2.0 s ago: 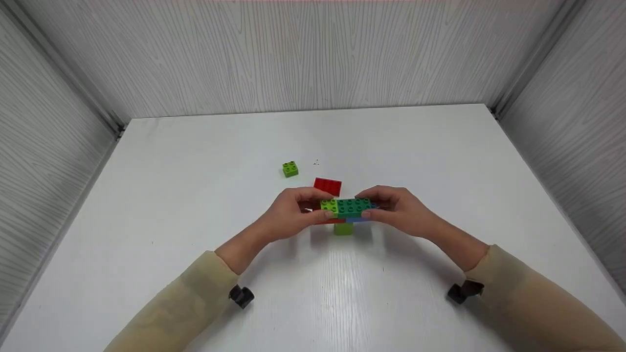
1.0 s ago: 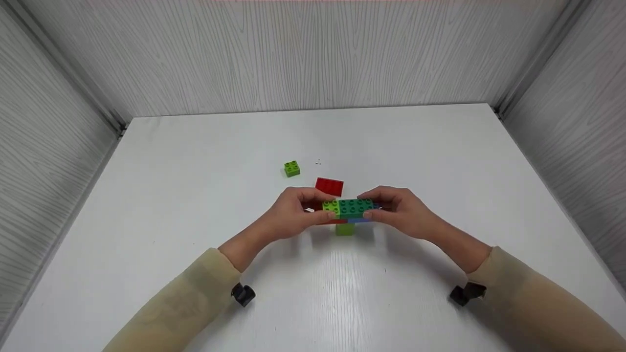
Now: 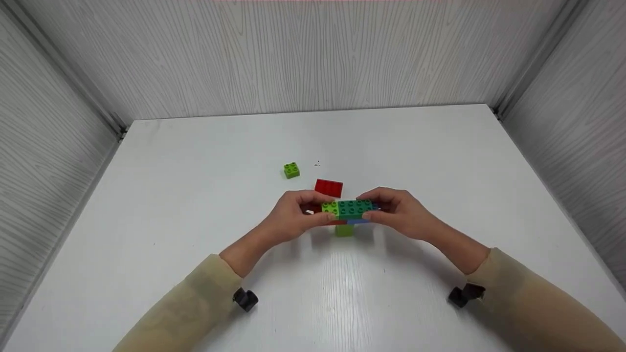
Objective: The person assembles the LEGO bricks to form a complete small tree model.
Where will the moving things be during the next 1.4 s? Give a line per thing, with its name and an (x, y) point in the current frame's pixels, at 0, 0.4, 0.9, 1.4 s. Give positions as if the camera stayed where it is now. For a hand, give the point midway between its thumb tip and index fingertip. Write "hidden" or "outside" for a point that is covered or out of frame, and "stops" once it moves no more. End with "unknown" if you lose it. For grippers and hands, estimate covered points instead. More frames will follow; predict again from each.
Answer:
left hand: (332, 205) (330, 202) (316, 174) (318, 179)

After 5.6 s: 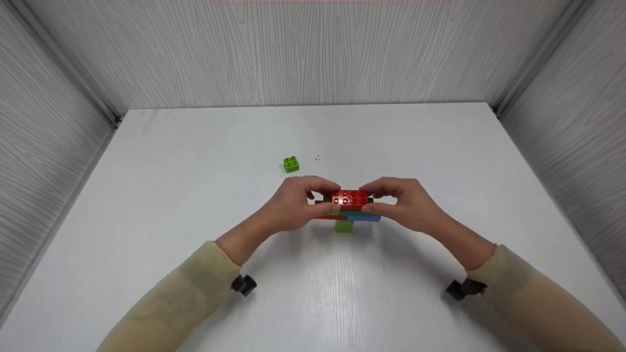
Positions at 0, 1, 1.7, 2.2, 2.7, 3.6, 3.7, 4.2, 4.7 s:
left hand: (336, 195) (336, 193) (337, 194) (337, 194) (337, 193) (336, 196) (336, 196) (336, 195) (315, 171)

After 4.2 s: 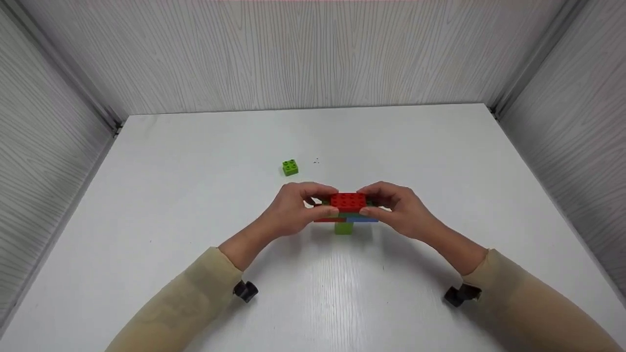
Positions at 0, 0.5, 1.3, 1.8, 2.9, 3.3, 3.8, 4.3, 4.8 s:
lime green 2x2 LEGO brick: (291, 167) (291, 167) (291, 167) (289, 167) (327, 176) (343, 189) (347, 195) stops
left hand: (335, 198) (314, 173) (288, 154) (289, 162) (325, 171) (342, 184) (347, 190) stops

